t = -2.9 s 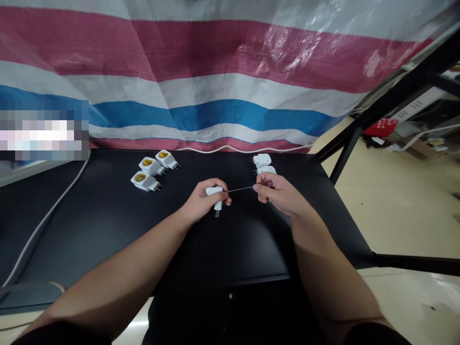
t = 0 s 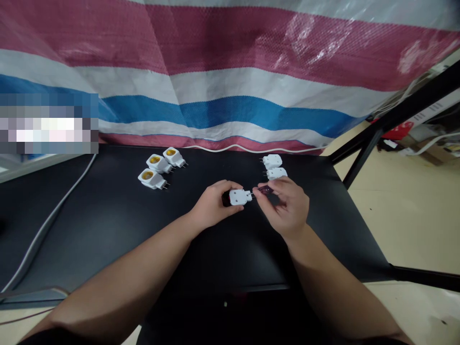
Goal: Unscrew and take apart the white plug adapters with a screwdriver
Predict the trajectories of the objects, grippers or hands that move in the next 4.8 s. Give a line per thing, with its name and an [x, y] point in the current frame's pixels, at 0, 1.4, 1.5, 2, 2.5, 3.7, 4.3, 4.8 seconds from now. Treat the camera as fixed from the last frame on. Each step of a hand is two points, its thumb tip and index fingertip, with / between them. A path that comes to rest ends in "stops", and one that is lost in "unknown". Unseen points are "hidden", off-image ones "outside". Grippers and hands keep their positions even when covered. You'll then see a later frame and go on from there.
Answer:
white plug adapter body: [239, 197] [236, 200] [236, 200] [236, 201] [237, 202] [236, 205] stops
small screwdriver with dark translucent handle: [262, 190] [263, 178] [264, 179] [270, 184] [269, 191] [255, 191] [259, 191] [264, 193]
left hand: [242, 208]/[243, 191] [237, 211]/[245, 197] [237, 212]/[244, 198] [238, 211]/[243, 197] [238, 212]/[244, 198] [235, 218]/[243, 205] [237, 220]/[244, 207] [243, 222]/[243, 208]
right hand: [256, 194]/[265, 186] [257, 180]/[265, 167] [257, 181]/[269, 171] [260, 184]/[278, 176] [253, 189]/[275, 185] [262, 187]/[259, 182] [268, 180]/[258, 190] [272, 177]/[261, 195]

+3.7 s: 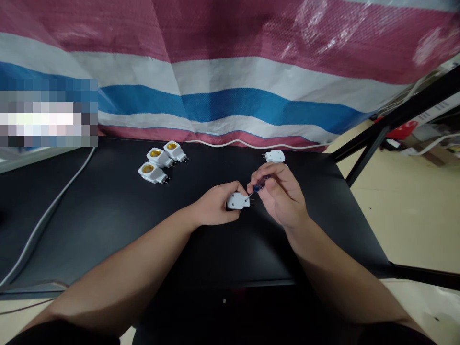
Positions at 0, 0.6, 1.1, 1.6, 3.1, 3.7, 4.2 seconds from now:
white plug adapter body: [237, 201] [237, 204] [238, 204] [237, 206] [237, 202] [235, 193] [222, 175]
small screwdriver with dark translucent handle: [258, 187] [263, 186] [268, 188] [271, 193] [272, 185] [270, 177] [263, 177]
left hand: [236, 214]/[245, 201] [238, 216]/[245, 203] [244, 218]/[244, 204] [245, 218]/[243, 204] [244, 213]/[245, 202] [239, 199]/[248, 189] [220, 183]/[231, 173]
right hand: [266, 183]/[262, 178] [273, 175]/[262, 186] [277, 172]/[265, 191] [280, 171]/[266, 194] [289, 166]/[270, 183] [275, 164]/[269, 173] [255, 174]/[259, 178]

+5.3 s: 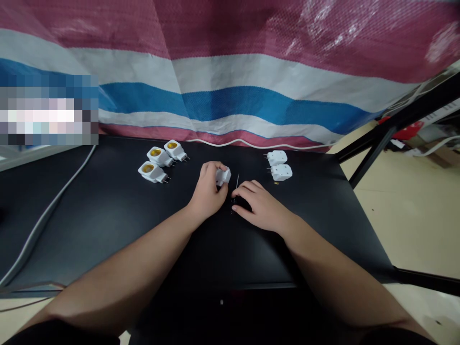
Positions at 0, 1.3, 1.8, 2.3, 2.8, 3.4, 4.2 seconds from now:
white plug adapter body: [223, 176] [239, 186] [240, 184] [240, 190] [241, 191] [239, 188] [230, 180]
white adapter back cover: hidden hidden hidden hidden hidden [244, 186] [241, 197]
small screwdriver with dark translucent handle: [235, 196] [223, 218] stops
left hand: [222, 183]/[225, 170] [231, 194]/[238, 178] [235, 194]/[241, 176] [238, 197]/[243, 183] [239, 199]/[244, 185] [236, 196]/[241, 183] [234, 187]/[232, 172]
right hand: [235, 206]/[232, 201] [247, 193]/[243, 186] [245, 192]/[241, 178] [246, 199]/[240, 187] [245, 200]/[241, 188] [247, 196]/[243, 183] [247, 206]/[242, 195]

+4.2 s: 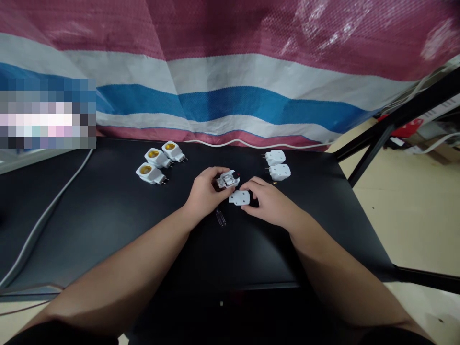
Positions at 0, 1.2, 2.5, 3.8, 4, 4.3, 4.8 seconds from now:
white plug adapter body: [228, 180] [238, 186] [238, 188] [236, 182] stops
left hand: [232, 188]/[230, 172] [241, 193]/[240, 180] [241, 200]/[241, 178] [240, 193]/[236, 174] [240, 193]/[237, 174] [240, 194]/[239, 174] [241, 197]/[242, 177]
right hand: [246, 206]/[240, 195] [246, 185]/[242, 179] [250, 187]/[240, 181] [244, 191]/[249, 190] [244, 191]/[249, 189] [247, 186]/[248, 183] [244, 187]/[241, 186]

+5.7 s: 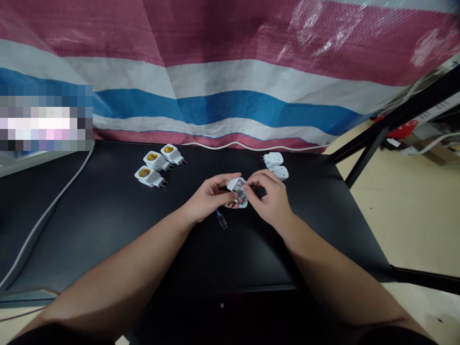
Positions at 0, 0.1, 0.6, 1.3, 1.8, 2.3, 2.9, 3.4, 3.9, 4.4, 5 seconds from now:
left hand: [239, 196]/[242, 176] [239, 195]/[241, 175] [240, 197]/[241, 174] [240, 196]/[241, 176] [241, 195]/[239, 177] [241, 193]/[238, 176] [236, 186]/[232, 173] [232, 183]/[232, 174] [238, 188]/[235, 178] [241, 194]/[238, 180] [240, 194]/[238, 180]
right hand: [249, 186]/[247, 188] [251, 185]/[251, 189] [247, 184]/[242, 185] [246, 186]/[245, 187] [245, 187]/[244, 188] [241, 188]/[242, 189] [248, 181]/[248, 183] [246, 191]/[247, 191] [243, 188]/[244, 188] [242, 188]/[242, 191] [238, 189]/[248, 186]

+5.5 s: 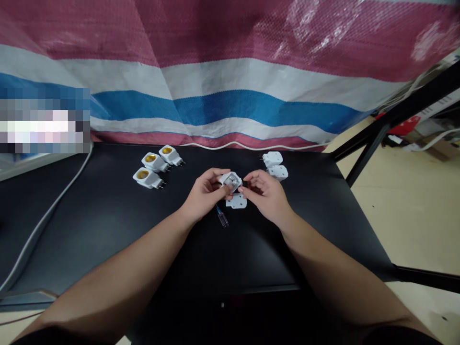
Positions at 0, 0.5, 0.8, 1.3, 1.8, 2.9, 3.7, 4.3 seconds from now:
left hand: [235, 188]/[230, 173] [237, 196]/[234, 177] [237, 199]/[235, 178] [237, 201]/[237, 180] [237, 197]/[235, 179] [237, 198]/[235, 179] [241, 205]/[239, 182] [232, 196]/[224, 177]
right hand: [238, 189]/[243, 183] [241, 186]/[244, 183] [241, 186]/[244, 183] [243, 186]/[249, 187] [241, 185]/[245, 184] [241, 183]/[245, 183] [239, 187]/[243, 185] [238, 208]/[238, 199]

